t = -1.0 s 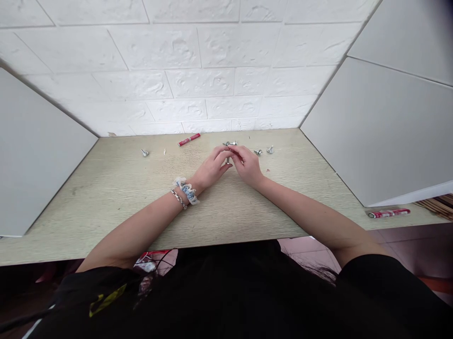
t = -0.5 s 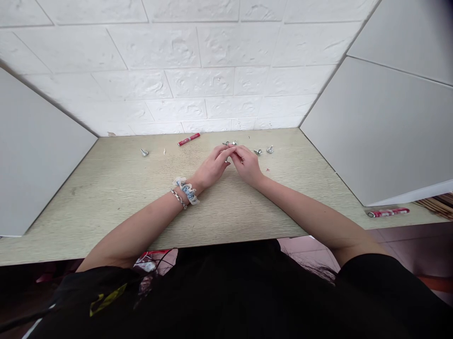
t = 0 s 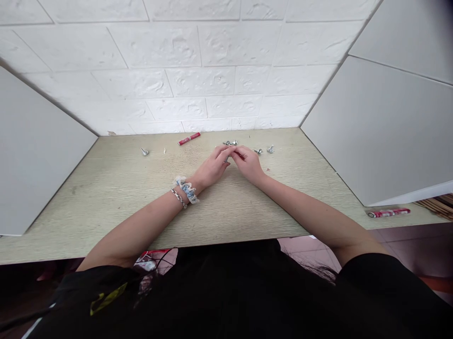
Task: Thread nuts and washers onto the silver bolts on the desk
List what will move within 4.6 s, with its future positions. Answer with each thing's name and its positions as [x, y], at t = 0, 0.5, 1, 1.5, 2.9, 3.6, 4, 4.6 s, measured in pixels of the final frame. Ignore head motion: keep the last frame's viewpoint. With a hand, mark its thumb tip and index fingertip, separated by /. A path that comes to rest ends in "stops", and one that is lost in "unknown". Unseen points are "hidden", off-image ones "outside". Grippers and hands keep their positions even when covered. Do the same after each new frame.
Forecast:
silver bolt with nut: [227, 159] [226, 158] [228, 157] [228, 158] [227, 149] [229, 151] stops
left hand: [226, 164]/[237, 148] [227, 163]/[234, 146] [228, 162]/[228, 151] [228, 162]/[230, 157] [223, 154]/[223, 147] [226, 156]/[226, 151] stops

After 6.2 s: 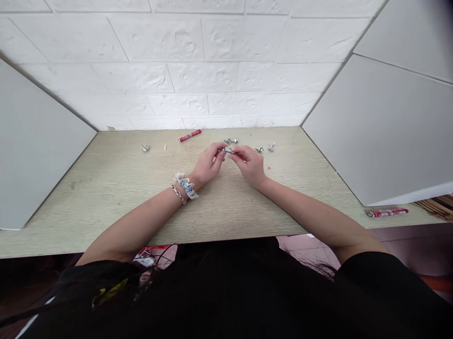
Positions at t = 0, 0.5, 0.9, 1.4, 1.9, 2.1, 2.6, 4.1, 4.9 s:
right hand: [230, 155]/[230, 152] [231, 156]/[227, 154] [233, 156]/[229, 153] [230, 157]/[227, 152] [233, 153]/[228, 148] [230, 156]/[227, 148] [233, 152]/[229, 158] [229, 161]/[234, 167] [227, 159]/[229, 154]

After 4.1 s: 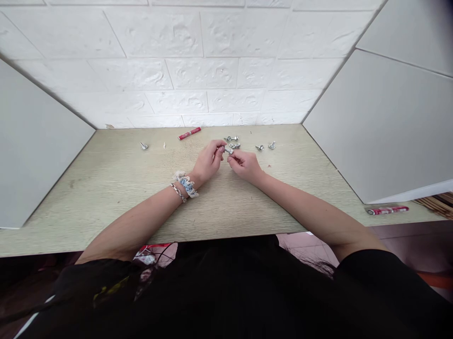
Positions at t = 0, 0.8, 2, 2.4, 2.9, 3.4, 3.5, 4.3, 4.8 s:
right hand: [229, 159]/[234, 165] [227, 157]/[229, 152] [226, 157]/[228, 152] [226, 155]/[235, 165] [226, 156]/[229, 153] [225, 156]/[233, 158] [225, 157]/[231, 153] [224, 157]/[229, 154] [229, 153]/[235, 164]

